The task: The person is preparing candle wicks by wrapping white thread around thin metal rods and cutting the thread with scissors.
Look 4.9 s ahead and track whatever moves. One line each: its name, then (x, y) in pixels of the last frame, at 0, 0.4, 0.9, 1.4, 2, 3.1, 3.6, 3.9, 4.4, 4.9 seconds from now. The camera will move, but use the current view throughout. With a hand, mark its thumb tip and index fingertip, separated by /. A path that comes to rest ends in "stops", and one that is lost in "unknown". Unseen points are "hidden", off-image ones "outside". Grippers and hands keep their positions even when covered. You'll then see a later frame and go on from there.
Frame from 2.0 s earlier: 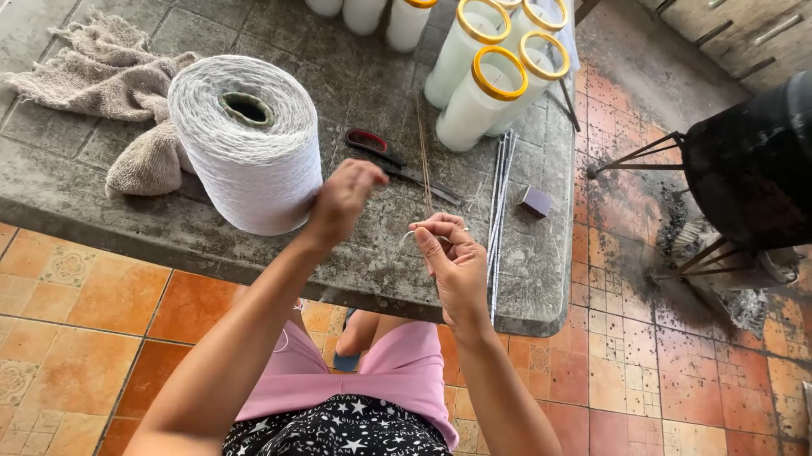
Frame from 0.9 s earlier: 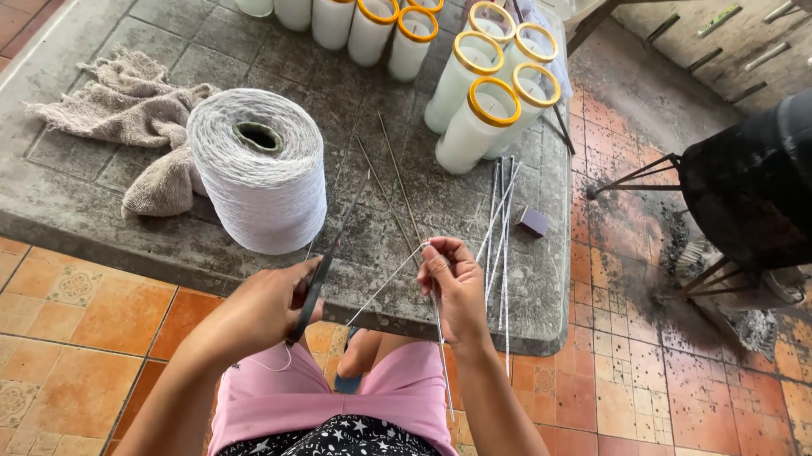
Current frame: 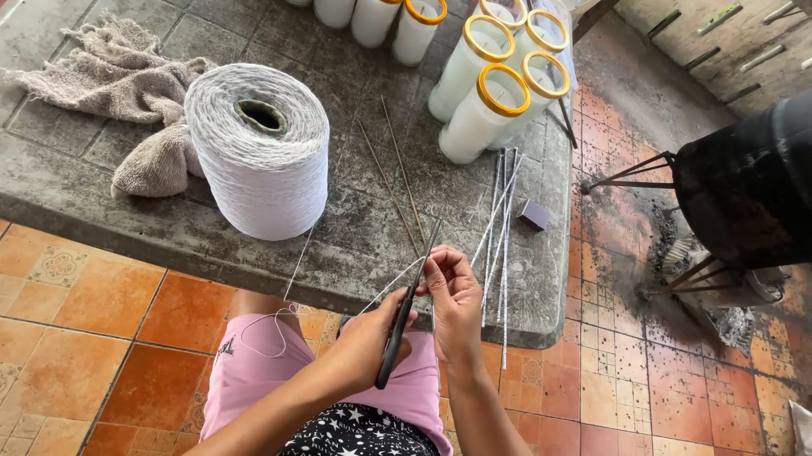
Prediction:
scissors with black and red handles: (409, 301) (394, 311) (353, 315) (360, 309) (369, 264) (361, 235) (358, 226) (339, 170) stops
thread-wrapped white rod: (425, 258) (413, 259) (401, 273) (422, 318) (460, 308) (480, 273) hidden hidden hidden hidden
long thin brown rod: (390, 190) (390, 190) (390, 190) (390, 190) (390, 190) (390, 190) (386, 196) (406, 209) (448, 238) hidden
bunch of white wicks: (500, 234) (500, 234) (500, 234) (500, 234) (500, 234) (495, 232) (478, 231) stops
left hand: (398, 344)/(414, 291) (400, 336)/(403, 321) (348, 352)/(360, 331) (334, 347)/(341, 295) (365, 302)/(356, 266) (458, 289)/(461, 266) (367, 274)/(364, 244) (354, 252)/(367, 247) (381, 287)/(394, 286) (346, 331)/(325, 355)
right hand: (428, 264)/(429, 263) (411, 266)/(412, 260) (396, 277)/(400, 275) (384, 295)/(388, 295) (447, 267)/(444, 249) (460, 267)/(486, 243) (399, 258)/(412, 245) (407, 256)/(413, 255) (417, 265)/(423, 244) (351, 335)/(345, 313)

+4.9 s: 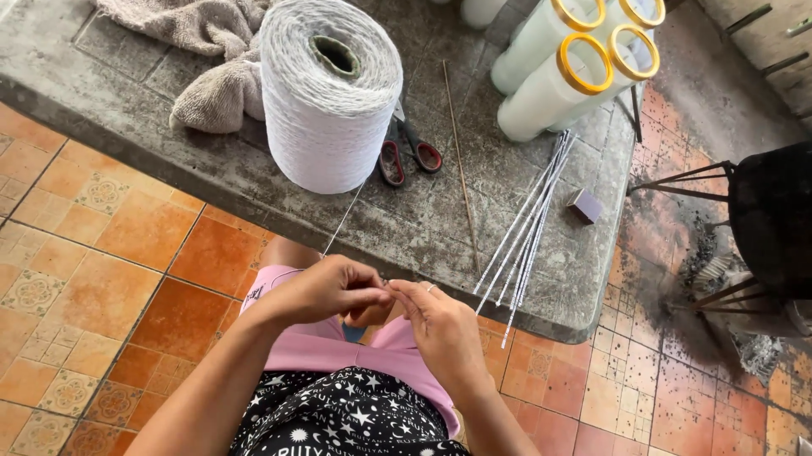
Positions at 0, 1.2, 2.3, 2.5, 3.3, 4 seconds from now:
long thin brown rod: hidden (430, 299) (462, 323) (487, 330) (491, 323) (486, 317)
loose strand of white thread: (327, 251) (328, 258) (397, 259) (367, 224) (325, 199) (365, 206)
left hand: (391, 298)/(368, 318) (336, 293)/(340, 287) (429, 297)/(435, 215) (326, 221)/(352, 192) (185, 155)/(197, 137) (283, 180)/(289, 155)
right hand: (397, 302)/(393, 279) (417, 297)/(397, 279) (423, 252)/(420, 281) (460, 237)/(453, 270) (471, 233)/(466, 266) (465, 225)/(458, 257)

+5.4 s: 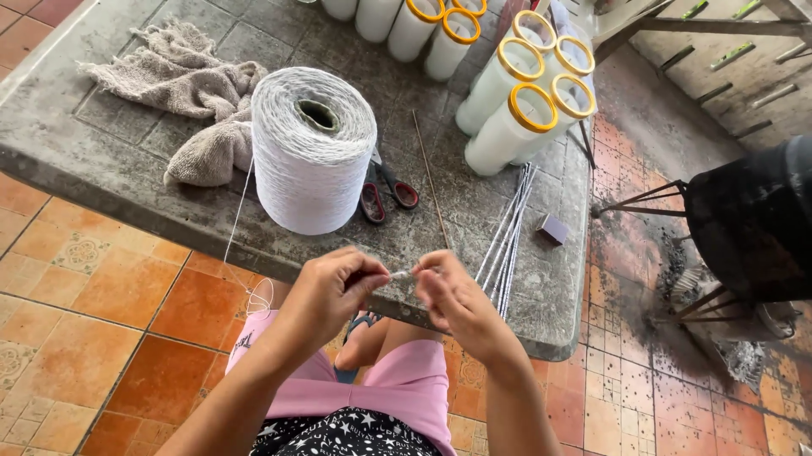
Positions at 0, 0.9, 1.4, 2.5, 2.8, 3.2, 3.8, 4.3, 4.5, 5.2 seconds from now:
long thin brown rod: (438, 276) (534, 309) (522, 312) (525, 300) (534, 292) (535, 283) (519, 277) (521, 284) (527, 287) (520, 280)
loose strand of white thread: (391, 276) (414, 298) (414, 297) (401, 284) (408, 300) (406, 301) (398, 278) (398, 278) (406, 288) (397, 283)
left hand: (386, 278)/(389, 277) (415, 301)/(409, 295) (409, 300)/(408, 298) (396, 280)/(389, 288) (411, 316)/(393, 324) (403, 325)/(397, 329) (396, 268)/(391, 278) (395, 269)/(393, 275) (409, 308)/(399, 313) (395, 270)/(386, 280)
right hand: (427, 271)/(410, 278) (424, 317)/(420, 283) (438, 310)/(424, 299) (425, 300)/(407, 294) (425, 291)/(410, 290) (421, 287)/(408, 289) (418, 295)/(410, 292) (415, 288)/(410, 289) (420, 280)/(416, 281) (419, 296)/(410, 296)

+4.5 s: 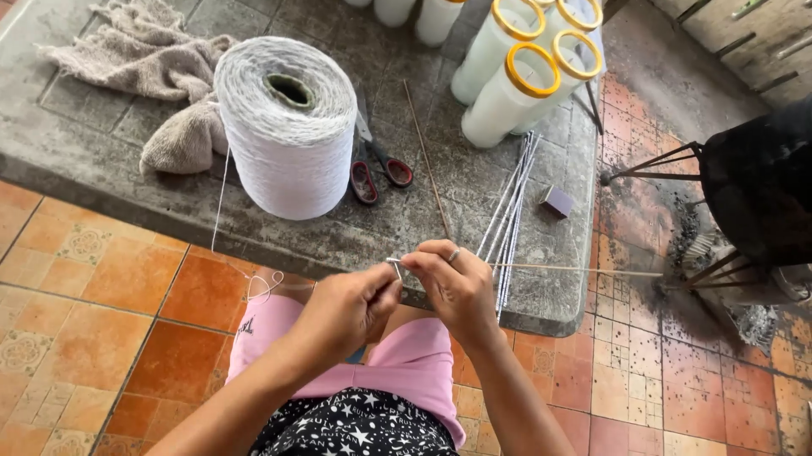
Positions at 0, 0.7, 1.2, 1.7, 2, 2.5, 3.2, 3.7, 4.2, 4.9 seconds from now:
loose strand of white thread: (397, 270) (387, 265) (391, 264) (403, 262) (407, 268) (399, 270) (411, 277) stops
left hand: (402, 291)/(392, 296) (385, 252)/(377, 263) (388, 253)/(381, 268) (394, 252)/(392, 270) (408, 257)/(401, 267) (398, 251)/(390, 266) (410, 308)/(401, 314) (415, 308)/(409, 304) (406, 275)/(395, 281) (403, 303)/(408, 320)
right hand: (410, 261)/(407, 263) (409, 279)/(400, 279) (413, 274)/(408, 276) (424, 268)/(419, 269) (421, 271)/(416, 276) (425, 274)/(408, 272) (431, 268)/(428, 266) (424, 274)/(425, 277) (414, 278)/(416, 280) (421, 269)/(426, 270)

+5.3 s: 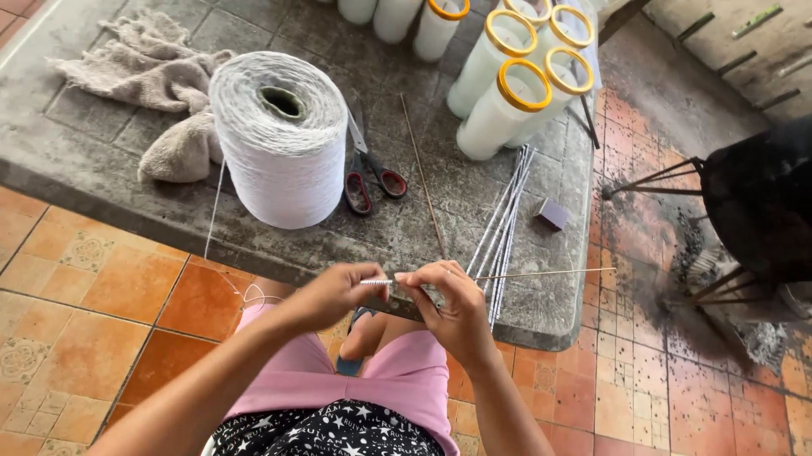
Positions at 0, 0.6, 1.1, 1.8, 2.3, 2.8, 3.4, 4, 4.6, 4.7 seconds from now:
long thin brown rod: (490, 276) (480, 270) (481, 273) (483, 276) (469, 264) (451, 267) (383, 193) (403, 197) (403, 172) (406, 172)
loose strand of white thread: (386, 281) (393, 287) (400, 276) (385, 271) (369, 303) (370, 332) (286, 290) stops
left hand: (382, 282)/(385, 296) (397, 313)/(397, 321) (397, 292)/(408, 288) (383, 251)/(385, 263) (364, 253)/(397, 246) (370, 346)/(366, 352) (406, 289)/(409, 286) (408, 276)/(409, 269) (401, 275)/(404, 277) (401, 273)/(405, 272)
right hand: (402, 283)/(407, 287) (396, 275)/(405, 274) (401, 275)/(414, 283) (391, 285)/(400, 301) (391, 296)/(399, 308) (377, 330)/(379, 335) (404, 299)/(411, 278) (408, 290)/(416, 281) (408, 288)/(392, 300) (406, 285)/(385, 294)

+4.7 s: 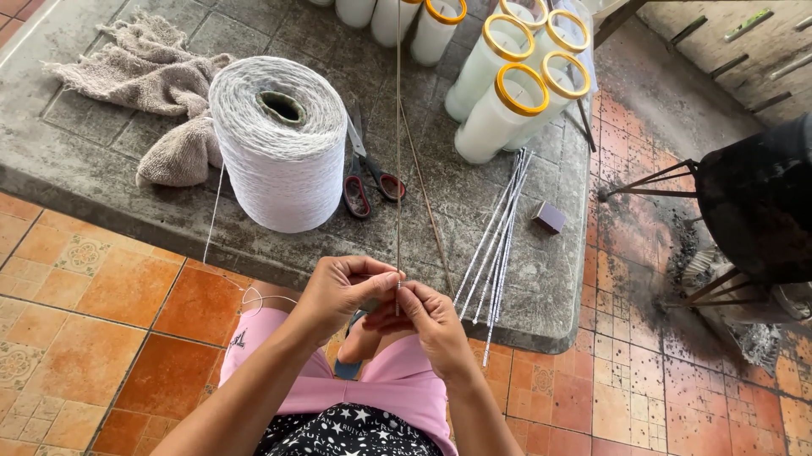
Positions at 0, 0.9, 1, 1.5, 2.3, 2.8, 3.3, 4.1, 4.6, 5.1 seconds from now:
long thin brown rod: (398, 177) (381, 191) (381, 191) (366, 173) (377, 166) (368, 171) (393, 182) (413, 185) (402, 174) (404, 170)
right hand: (400, 291)/(379, 300) (403, 288)/(384, 309) (403, 288)/(381, 303) (398, 286)/(391, 308) (381, 296)/(387, 298) (395, 291)/(393, 304) (405, 296)/(393, 310) (403, 289)/(394, 302) (420, 287)/(402, 303) (416, 285)/(403, 292)

